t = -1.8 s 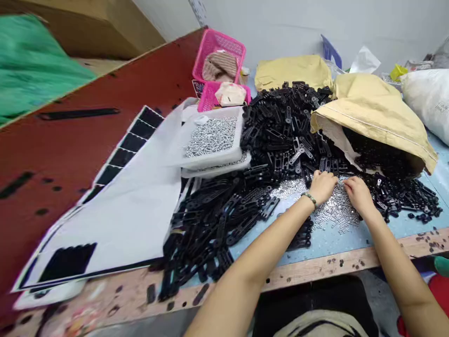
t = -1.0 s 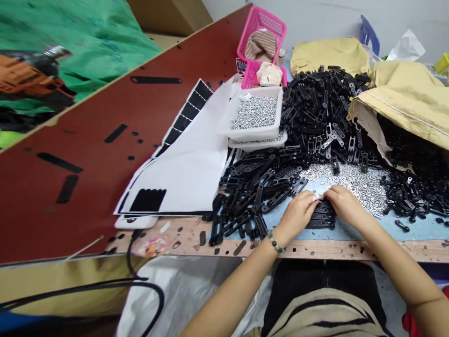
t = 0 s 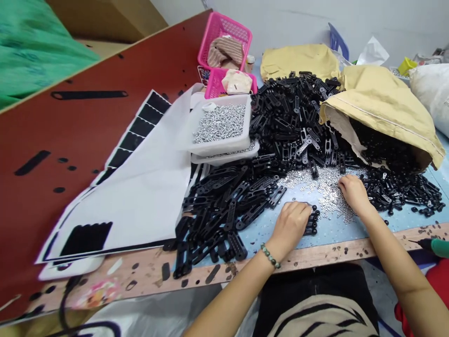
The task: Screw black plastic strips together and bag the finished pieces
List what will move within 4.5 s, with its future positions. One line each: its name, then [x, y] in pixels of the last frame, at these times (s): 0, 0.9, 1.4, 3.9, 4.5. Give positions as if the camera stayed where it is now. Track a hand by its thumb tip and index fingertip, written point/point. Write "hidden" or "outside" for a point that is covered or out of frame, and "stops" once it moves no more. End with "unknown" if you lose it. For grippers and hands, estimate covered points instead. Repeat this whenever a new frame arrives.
row of black plastic strips: [311, 221] [305, 222] [300, 216] [305, 216] [307, 219]
green electric screwdriver: [438, 247] hidden hidden [419, 236] [372, 189]
left hand: [306, 213]/[310, 220] [324, 174]/[328, 175] [304, 229]/[308, 232] [308, 233]/[308, 238] [311, 236]/[304, 202]
right hand: [341, 184]/[339, 186] [328, 207]/[328, 207] [310, 221]/[308, 227] [399, 230]/[428, 216] [333, 190]/[339, 182]

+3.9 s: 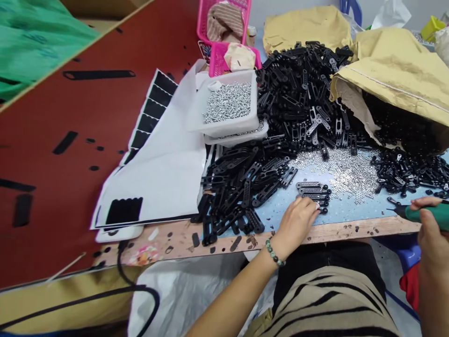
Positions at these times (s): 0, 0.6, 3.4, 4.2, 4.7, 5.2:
row of black plastic strips: [314, 195] [312, 197] [303, 201] [303, 204] [280, 237] [186, 297]
green electric screwdriver: [431, 215] [392, 167] [385, 192] [383, 180] hidden hidden
left hand: [317, 210]/[317, 215] [319, 213]/[313, 181] [323, 210]/[316, 181] [324, 209]/[317, 181] [323, 226]/[309, 192] [133, 231]/[139, 234]
right hand: [412, 209]/[446, 195] [345, 166]/[352, 159] [320, 209]/[320, 203] [327, 203]/[326, 194] unknown

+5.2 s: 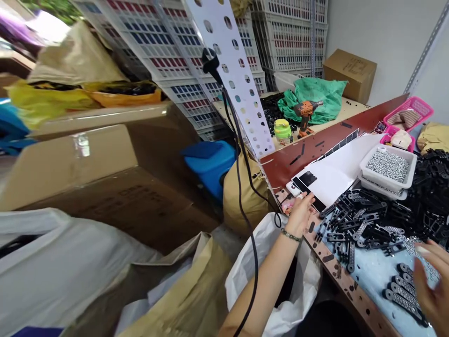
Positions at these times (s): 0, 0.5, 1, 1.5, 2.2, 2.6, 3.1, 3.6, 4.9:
row of black plastic strips: [405, 293] [405, 293] [405, 293] [405, 293] [405, 293] [405, 293] [405, 293] [405, 293] [446, 261]
white backing sheet: [337, 171] [345, 162] [343, 165] [344, 158] [345, 167] [326, 176] [330, 174] stops
small block of black adhesive pads: [307, 178] [324, 184] [326, 180] [328, 179] [340, 180] [344, 187] [370, 243] [378, 305] hidden
left hand: [314, 192]/[310, 194] [330, 196]/[327, 193] [328, 188]/[330, 184] [337, 185]/[333, 189] [336, 188]/[338, 191] [315, 200]/[326, 201] [381, 251]/[386, 229] [380, 303]/[401, 292] [395, 291]/[405, 284]
right hand: [415, 266]/[418, 259] [320, 195]/[326, 174] [322, 189]/[325, 173] [326, 183]/[329, 166] [337, 179]/[333, 179] [340, 189]/[342, 189] [393, 253]/[391, 249] [418, 293]/[415, 294] [424, 288]/[421, 289]

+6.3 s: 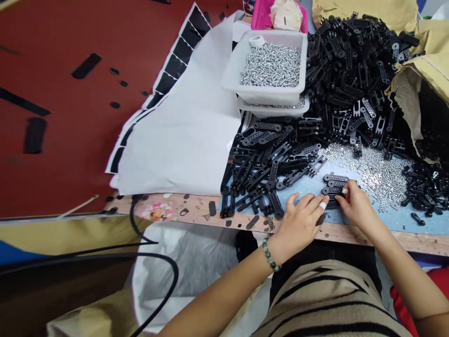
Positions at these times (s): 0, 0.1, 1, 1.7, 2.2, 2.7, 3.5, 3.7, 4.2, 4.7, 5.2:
left hand: [321, 216]/[329, 201] [317, 211]/[328, 200] [320, 211]/[328, 197] [319, 211]/[330, 194] [326, 201]/[332, 185] [330, 203]/[333, 188] [330, 203]/[336, 187] [332, 205]/[335, 187] [330, 200]/[327, 179] [325, 198]/[328, 183] [329, 195]/[331, 179]
right hand: [339, 196]/[342, 194] [339, 196]/[346, 190] [340, 189]/[339, 192] [334, 196]/[335, 186] [349, 182]/[347, 183] [344, 183]/[344, 185] [345, 185]/[346, 188] [346, 185]/[351, 180] [346, 176]/[345, 177] [338, 173]/[338, 178] [338, 173]/[337, 175]

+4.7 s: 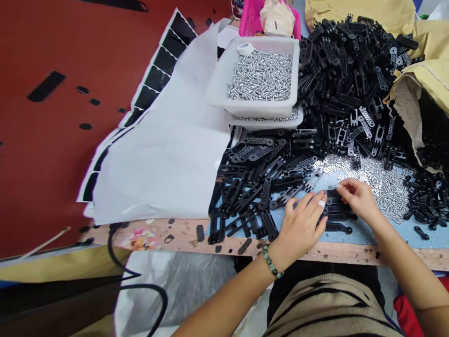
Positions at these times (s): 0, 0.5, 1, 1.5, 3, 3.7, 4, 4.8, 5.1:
row of black plastic strips: [338, 210] [339, 209] [341, 212] [342, 213] [342, 203] [335, 210] [334, 216] [337, 221] [321, 220]
left hand: [325, 216]/[328, 199] [329, 213]/[331, 194] [327, 210]/[331, 195] [336, 228]/[341, 196] [335, 211]/[334, 186] [323, 221]/[330, 190] [328, 231]/[332, 197] [336, 231]/[339, 200] [326, 223]/[328, 201]
right hand: [338, 188]/[338, 192] [338, 187]/[337, 189] [341, 186]/[346, 176] [350, 212]/[345, 200] outside unknown

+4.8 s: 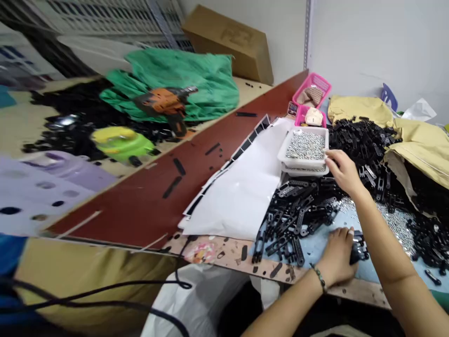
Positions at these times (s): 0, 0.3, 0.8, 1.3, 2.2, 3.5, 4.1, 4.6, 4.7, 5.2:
row of black plastic strips: [358, 247] [347, 235] [353, 248] [367, 243] [350, 278] [350, 278] hidden hidden hidden hidden
white backing sheet: [239, 192] [239, 192] [239, 192] [239, 192] [277, 177] hidden hidden hidden hidden hidden
full sheet of black adhesive pads: [242, 150] [242, 150] [242, 150] [242, 150] [242, 150] [250, 186] [242, 169] [294, 245] [308, 238] [331, 266]
left hand: [357, 265]/[357, 233] [350, 242]/[350, 229] [349, 245]/[339, 231] [366, 265]/[360, 229] [230, 230]/[235, 222] unknown
right hand: [325, 160]/[321, 154] [372, 206]/[359, 197] [357, 225]/[353, 233] [376, 227]/[372, 218] [313, 240]/[322, 205] [241, 238]/[243, 211] [239, 178]/[242, 182] [358, 272]/[347, 279] [371, 261]/[360, 265] [434, 319]/[400, 284]

